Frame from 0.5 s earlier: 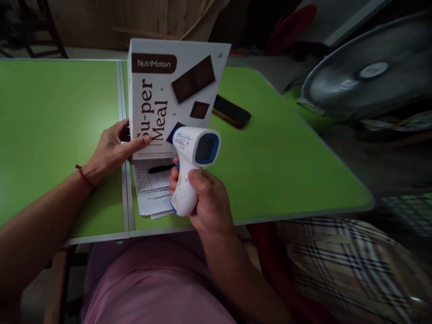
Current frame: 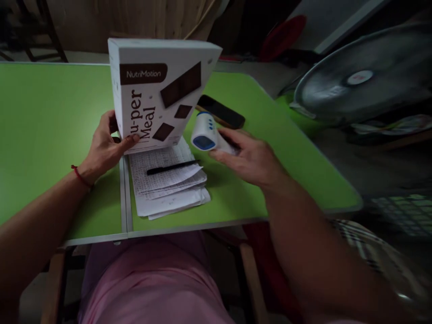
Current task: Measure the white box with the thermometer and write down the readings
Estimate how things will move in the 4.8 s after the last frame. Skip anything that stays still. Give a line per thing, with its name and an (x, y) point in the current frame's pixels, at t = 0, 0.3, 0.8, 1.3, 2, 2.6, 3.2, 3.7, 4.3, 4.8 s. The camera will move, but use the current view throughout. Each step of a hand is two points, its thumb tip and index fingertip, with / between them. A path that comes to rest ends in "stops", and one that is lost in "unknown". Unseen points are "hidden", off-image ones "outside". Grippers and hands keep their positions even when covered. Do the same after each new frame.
white and blue infrared thermometer: (210, 137) (201, 142) (206, 143) stops
black pen: (173, 167) (173, 167) (177, 166) (266, 168) (245, 180) (243, 181) (244, 179) (245, 178) stops
left hand: (143, 140)/(129, 116) (140, 140)/(128, 114) (160, 161)/(161, 154) (180, 216)/(182, 196) (179, 217)/(185, 193) stops
right hand: (206, 153)/(211, 133) (198, 154)/(200, 139) (186, 166)/(183, 166) (210, 166)/(214, 167) (196, 176)/(198, 180) (198, 176)/(198, 181) (199, 176)/(199, 179) (200, 175)/(199, 180) (200, 176)/(201, 180) (203, 174)/(202, 178)

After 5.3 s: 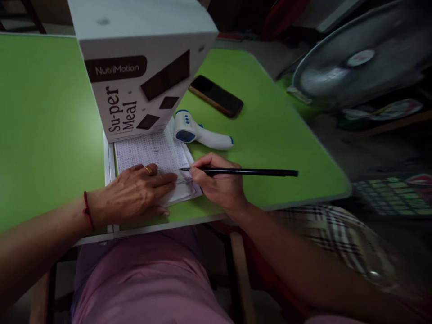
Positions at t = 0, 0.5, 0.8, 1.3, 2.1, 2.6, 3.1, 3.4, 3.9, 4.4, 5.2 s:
white NutriMotion box: (141, 73) (141, 73) (141, 73) (141, 73) (140, 71) (158, 92) (159, 92) (159, 92) (159, 93) (148, 53) (138, 73)
white and blue infrared thermometer: (198, 132) (198, 132) (198, 132) (198, 132) (197, 127) (185, 167) (180, 165) (181, 165) (178, 167) (207, 145) (189, 131)
black pen: (240, 171) (240, 171) (243, 171) (184, 153) (138, 166) stops
left hand: (168, 213)/(173, 187) (168, 213)/(172, 187) (167, 212)/(173, 187) (162, 188)/(152, 185) (128, 121)/(116, 107) (141, 134)/(128, 123) (143, 138)/(133, 128) (143, 139)/(133, 127) (140, 137)/(131, 126) (131, 128)/(116, 111) (118, 125)/(82, 80)
right hand: (193, 168)/(192, 172) (193, 168)/(193, 173) (195, 168)/(195, 173) (193, 151)/(183, 148) (198, 140)/(199, 128) (176, 179)/(165, 164) (170, 179)/(165, 174) (172, 179)/(163, 172) (169, 179)/(164, 182) (191, 165)/(186, 156) (185, 139)/(186, 130)

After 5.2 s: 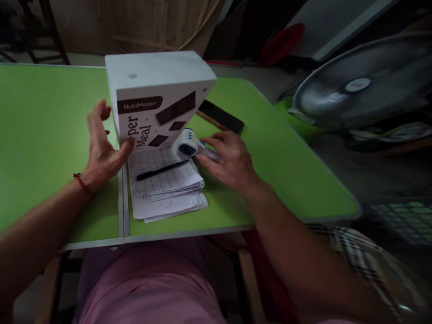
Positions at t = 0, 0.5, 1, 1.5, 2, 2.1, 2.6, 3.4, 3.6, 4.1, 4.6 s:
black pen: (162, 170) (178, 166) (253, 186) (248, 186) (247, 188) (248, 187) (249, 186) stops
left hand: (136, 139)/(110, 104) (180, 212)/(185, 198) (181, 228)/(188, 196) stops
right hand: (193, 154)/(194, 145) (192, 171)/(191, 173) (201, 180)/(204, 179) (201, 180)/(204, 185) (201, 180)/(204, 186) (201, 180)/(204, 187) (203, 179)/(205, 184) (203, 179)/(206, 186) stops

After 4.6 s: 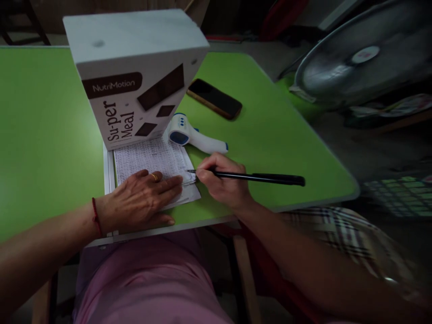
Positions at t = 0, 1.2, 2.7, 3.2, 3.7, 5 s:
white NutriMotion box: (134, 80) (134, 80) hidden hidden (153, 108) (155, 111)
white and blue infrared thermometer: (193, 135) (193, 135) (213, 110) (173, 181) (171, 178) (222, 123)
black pen: (246, 176) (250, 175) (142, 164) stops
right hand: (198, 170)/(202, 176) (200, 167)/(203, 173) (199, 134)/(207, 126) (161, 195)/(160, 189) (158, 190)/(155, 178) (199, 146)/(205, 141)

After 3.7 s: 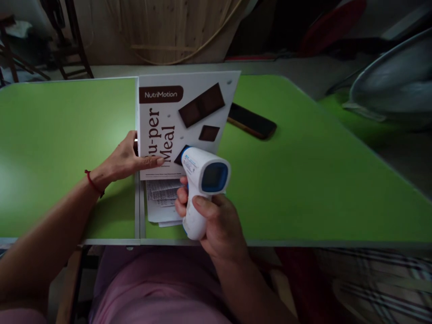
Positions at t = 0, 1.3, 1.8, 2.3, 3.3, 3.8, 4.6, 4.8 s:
white NutriMotion box: (184, 122) (186, 125) (168, 97) (179, 109) (185, 107) stops
white and blue infrared thermometer: (201, 185) (256, 138) (222, 148) (230, 152) stops
black pen: (172, 171) (172, 171) (172, 171) (188, 193) (272, 188) (274, 189) (270, 191) (271, 191)
left hand: (166, 164)/(159, 142) (166, 164)/(159, 138) (158, 147)/(148, 124) (163, 158)/(149, 128) (186, 205)/(197, 202) stops
right hand: (187, 196)/(183, 185) (230, 159)/(237, 155) (208, 154)/(205, 149) (208, 187)/(204, 191) (214, 184)/(217, 182) (217, 186)/(221, 191) stops

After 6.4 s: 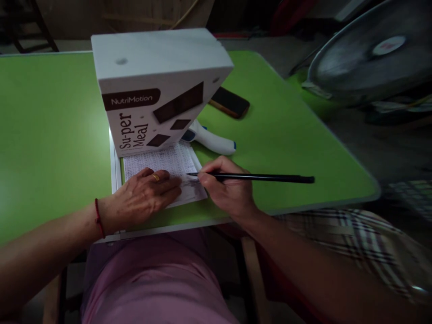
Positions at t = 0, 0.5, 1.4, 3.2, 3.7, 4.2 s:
white NutriMotion box: (159, 92) (159, 92) (159, 92) hidden hidden (158, 106)
white and blue infrared thermometer: (207, 139) (207, 139) (207, 139) (234, 163) (181, 174) (181, 173)
black pen: (250, 177) (248, 177) (247, 177) (150, 178) stops
right hand: (200, 173)/(203, 178) (198, 174)/(204, 180) (199, 173)/(201, 179) (205, 179)/(196, 162) (168, 187)/(164, 180) (165, 184)/(161, 179)

